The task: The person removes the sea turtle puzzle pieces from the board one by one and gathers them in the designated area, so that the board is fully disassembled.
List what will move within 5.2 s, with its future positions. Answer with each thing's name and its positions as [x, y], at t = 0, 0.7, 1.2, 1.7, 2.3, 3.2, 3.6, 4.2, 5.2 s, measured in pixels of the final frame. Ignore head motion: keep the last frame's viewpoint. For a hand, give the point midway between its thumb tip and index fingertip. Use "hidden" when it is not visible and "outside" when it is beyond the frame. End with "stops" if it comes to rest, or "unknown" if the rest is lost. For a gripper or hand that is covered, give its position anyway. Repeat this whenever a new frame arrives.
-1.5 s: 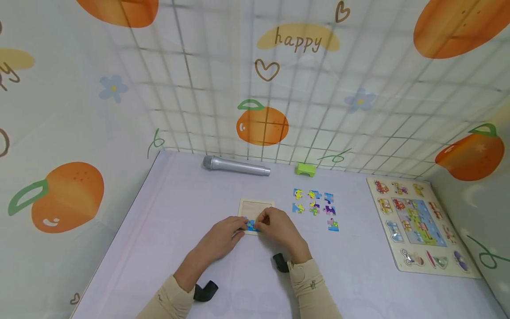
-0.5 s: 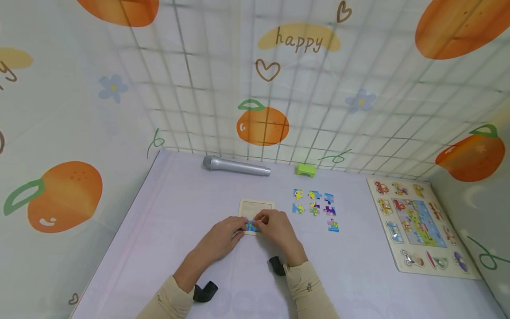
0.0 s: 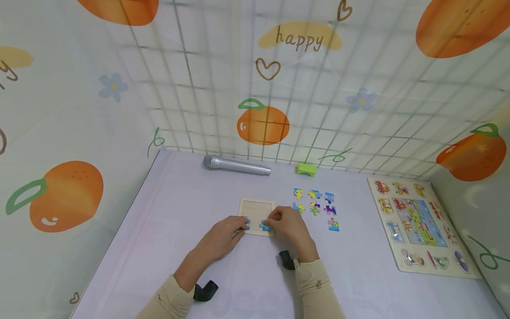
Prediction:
blue puzzle edge piece: [265, 226] [279, 226] [293, 227] [308, 226] [314, 223] stops
right hand: [265, 222] [280, 222] [293, 222] [310, 222] [315, 220] [315, 223] [315, 223] [315, 223] [308, 218]

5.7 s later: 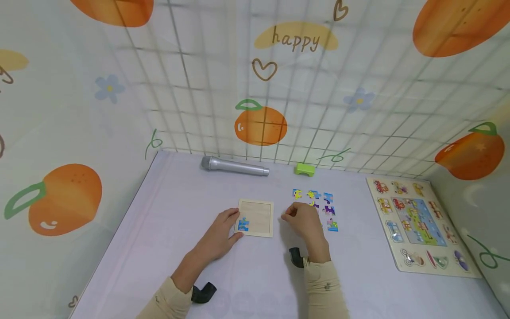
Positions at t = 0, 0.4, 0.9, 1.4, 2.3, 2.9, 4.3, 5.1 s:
blue puzzle corner piece: [243, 225] [243, 225] [243, 225] [243, 225] [242, 223] [243, 225] [260, 227] [278, 225]
right hand: [282, 217] [253, 219] [242, 222] [241, 222] [239, 219] [239, 219] [258, 221] [278, 221]

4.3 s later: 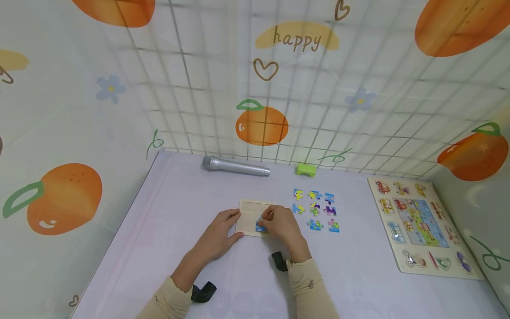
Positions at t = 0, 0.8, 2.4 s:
blue puzzle corner piece: [261, 227] [279, 225] [297, 225]
right hand: [259, 221] [279, 221] [296, 221]

